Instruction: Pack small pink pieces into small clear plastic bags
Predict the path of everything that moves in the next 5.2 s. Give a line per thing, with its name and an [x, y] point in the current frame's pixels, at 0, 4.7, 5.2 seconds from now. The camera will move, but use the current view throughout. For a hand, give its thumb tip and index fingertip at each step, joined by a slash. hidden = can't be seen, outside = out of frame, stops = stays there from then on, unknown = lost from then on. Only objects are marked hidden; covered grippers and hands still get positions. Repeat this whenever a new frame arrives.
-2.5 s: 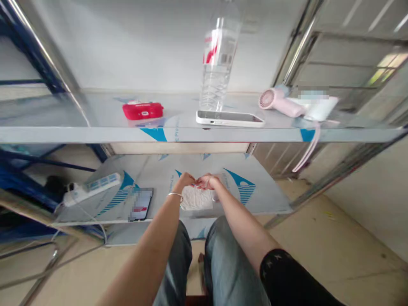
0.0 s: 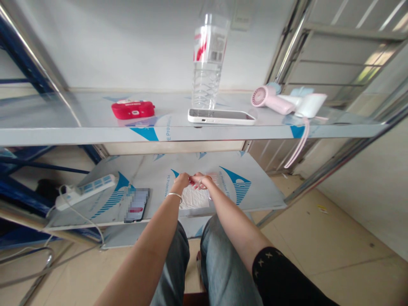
small clear plastic bag: [191, 181] [198, 172] [201, 173]
left hand: [190, 183]/[190, 181] [184, 180]/[186, 179] [183, 190]/[187, 189]
right hand: [185, 179]/[190, 183] [195, 164]/[201, 164] [196, 166]/[200, 166]

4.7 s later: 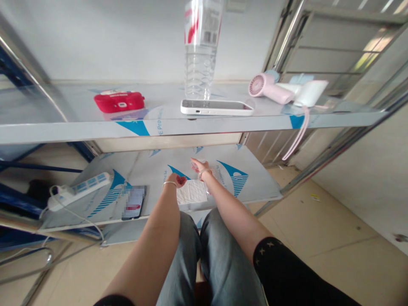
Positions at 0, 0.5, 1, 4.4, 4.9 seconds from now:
small clear plastic bag: [195, 167] [197, 168] [198, 170] hidden [189, 175]
left hand: [181, 176]/[183, 174] [180, 185]/[184, 184] [181, 186]/[184, 186] [186, 168]/[187, 169] [185, 178]/[186, 178]

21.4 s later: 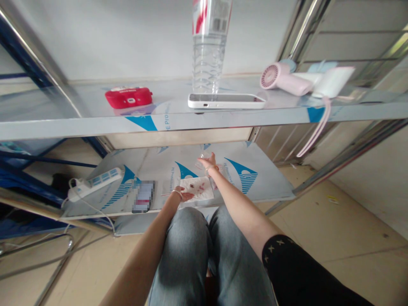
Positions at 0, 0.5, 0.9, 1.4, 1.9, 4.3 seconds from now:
small clear plastic bag: [202, 160] [199, 164] [196, 168] [193, 167] [192, 164] [192, 171]

